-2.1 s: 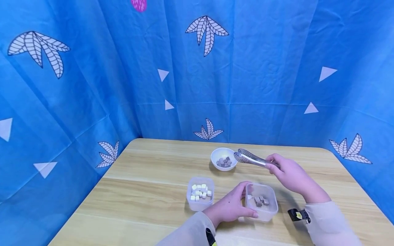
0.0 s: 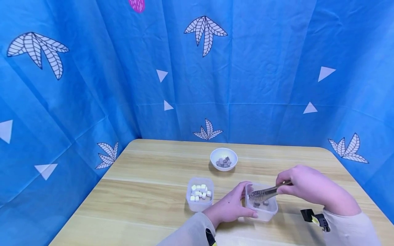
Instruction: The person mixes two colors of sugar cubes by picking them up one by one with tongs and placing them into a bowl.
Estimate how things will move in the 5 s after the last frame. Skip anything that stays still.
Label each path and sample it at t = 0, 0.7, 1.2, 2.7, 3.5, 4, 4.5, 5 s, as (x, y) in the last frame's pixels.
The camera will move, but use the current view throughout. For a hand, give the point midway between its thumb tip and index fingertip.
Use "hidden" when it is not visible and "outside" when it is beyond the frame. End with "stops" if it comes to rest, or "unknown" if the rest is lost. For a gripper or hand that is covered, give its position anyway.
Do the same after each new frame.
metal tongs: (271, 191) (271, 170) (259, 156) (270, 166) (274, 188) (270, 191) (270, 190) (273, 186)
brown sugar cube: (253, 199) (248, 174) (239, 157) hidden hidden hidden hidden hidden
brown sugar cube: (257, 204) (257, 204) (257, 204) (257, 204) (257, 204) (256, 200) (254, 196) (253, 191)
right hand: (274, 192) (279, 172) (264, 159) (275, 167) (278, 187) (271, 192) (272, 191) (279, 185)

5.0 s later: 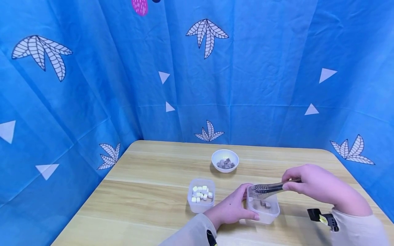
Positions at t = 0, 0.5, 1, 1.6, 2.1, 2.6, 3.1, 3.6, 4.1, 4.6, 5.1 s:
metal tongs: (275, 188) (268, 167) (254, 157) (247, 157) (254, 158) (270, 173) (277, 191) (273, 195) (275, 191) (271, 169) (257, 160)
brown sugar cube: (255, 193) (245, 170) (237, 158) (231, 158) hidden hidden hidden hidden hidden hidden hidden
brown sugar cube: (263, 203) (263, 203) (263, 203) (263, 203) (263, 203) (263, 203) (263, 203) (260, 200) (258, 197) (249, 173) (233, 178)
right hand: (281, 187) (275, 170) (258, 160) (250, 159) (259, 161) (276, 173) (282, 190) (277, 197) (279, 192) (276, 172) (261, 163)

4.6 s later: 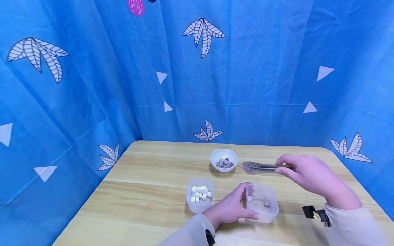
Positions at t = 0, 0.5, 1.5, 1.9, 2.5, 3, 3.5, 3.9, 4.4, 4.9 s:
metal tongs: (268, 167) (255, 159) (249, 175) (250, 172) (252, 164) (258, 163) (274, 182) (272, 192) (272, 194) (272, 184)
brown sugar cube: (247, 172) (231, 177) (231, 177) (231, 174) (232, 164) hidden hidden hidden hidden hidden
brown sugar cube: (267, 204) (267, 204) (267, 204) (267, 204) (267, 204) (267, 204) (267, 204) (265, 204) (262, 203) (255, 191)
right hand: (274, 170) (259, 162) (253, 174) (255, 172) (256, 166) (263, 164) (279, 182) (274, 194) (275, 195) (276, 185)

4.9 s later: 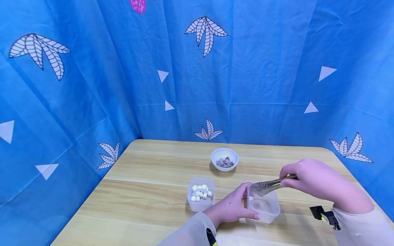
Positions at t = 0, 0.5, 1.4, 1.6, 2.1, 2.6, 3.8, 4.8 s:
metal tongs: (274, 184) (264, 163) (251, 158) (255, 157) (262, 154) (242, 166) (212, 185) (210, 184)
brown sugar cube: (256, 191) (245, 166) (232, 162) hidden hidden hidden hidden hidden
left hand: (257, 201) (256, 200) (255, 199) (254, 198) (249, 190) (205, 181) (195, 190) (195, 191)
right hand: (278, 186) (270, 165) (257, 160) (262, 159) (266, 159) (247, 169) (216, 186) (214, 186)

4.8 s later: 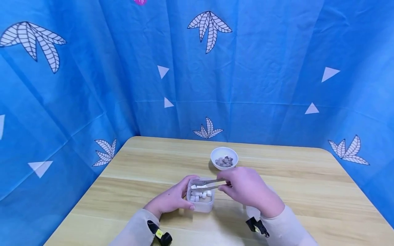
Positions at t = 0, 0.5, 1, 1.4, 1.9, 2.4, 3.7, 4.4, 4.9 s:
metal tongs: (212, 184) (223, 173) (245, 159) (250, 158) (249, 157) (230, 168) (215, 182) (239, 160) (243, 160)
white sugar cube: (193, 187) (199, 173) (225, 154) (233, 155) (231, 161) stops
white sugar cube: (204, 186) (204, 186) (204, 186) (204, 186) (204, 186) (204, 186) (202, 184) (221, 158) (227, 160)
right hand: (215, 186) (228, 174) (250, 163) (255, 162) (254, 161) (235, 171) (219, 186) (243, 165) (247, 164)

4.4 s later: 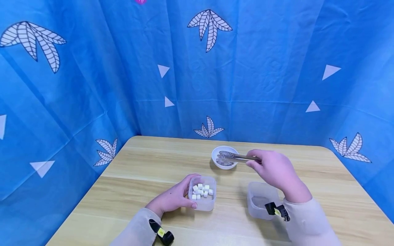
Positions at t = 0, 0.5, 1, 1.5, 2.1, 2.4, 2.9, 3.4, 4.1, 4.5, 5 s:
metal tongs: (240, 158) (244, 158) (243, 159) (241, 160) (228, 168) (220, 176) (214, 181) (212, 183) (216, 180) (220, 176) (233, 162)
white sugar cube: (222, 156) (229, 158) (224, 165) stops
white sugar cube: (200, 185) (200, 185) (200, 185) (200, 185) (200, 185) (200, 185) (200, 185) (199, 185) (198, 184) (200, 177) (213, 163)
right hand: (245, 163) (248, 162) (248, 163) (245, 164) (232, 170) (224, 177) (219, 183) (218, 186) (219, 181) (224, 177) (237, 166)

